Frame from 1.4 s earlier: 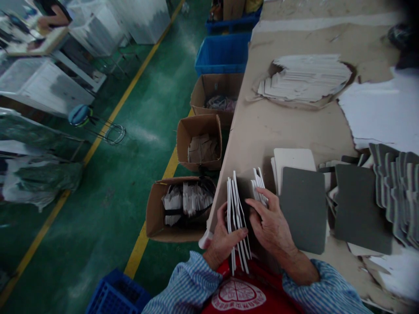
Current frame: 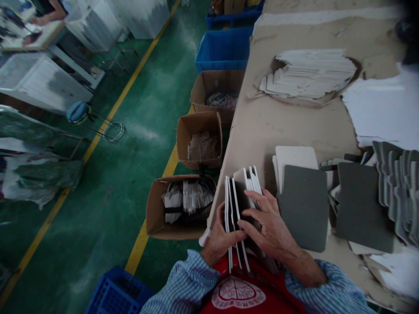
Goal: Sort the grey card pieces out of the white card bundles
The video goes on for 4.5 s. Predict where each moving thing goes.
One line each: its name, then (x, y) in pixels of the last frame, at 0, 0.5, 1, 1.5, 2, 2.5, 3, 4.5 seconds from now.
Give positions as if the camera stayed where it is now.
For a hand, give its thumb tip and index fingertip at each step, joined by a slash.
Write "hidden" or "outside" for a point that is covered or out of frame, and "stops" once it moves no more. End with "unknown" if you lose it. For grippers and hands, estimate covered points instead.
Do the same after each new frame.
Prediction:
left hand: (247, 234)/(230, 204) (243, 230)/(231, 206) (240, 230)/(229, 205) (240, 230)/(229, 204) (241, 230)/(230, 205) (242, 227)/(230, 205) (244, 227)/(230, 204) (246, 239)/(229, 211)
right hand: (241, 221)/(242, 219) (243, 221)/(243, 220) (242, 220)/(241, 221) (244, 219)/(239, 217) (251, 218)/(243, 218) (242, 221)/(245, 222) (240, 220)/(243, 223) (235, 221)/(236, 223)

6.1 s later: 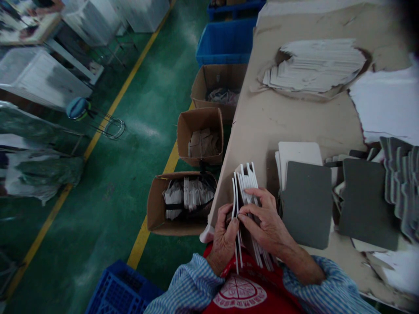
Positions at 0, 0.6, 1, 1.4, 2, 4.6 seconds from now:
left hand: (234, 217)/(233, 208) (235, 217)/(230, 206) (236, 219)/(230, 206) (235, 220)/(230, 207) (245, 222)/(238, 205) (158, 248)/(161, 246)
right hand: (243, 214)/(242, 218) (243, 213)/(238, 214) (235, 211)/(235, 213) (240, 211)/(238, 213) (243, 206)/(267, 183) (180, 195)/(183, 191)

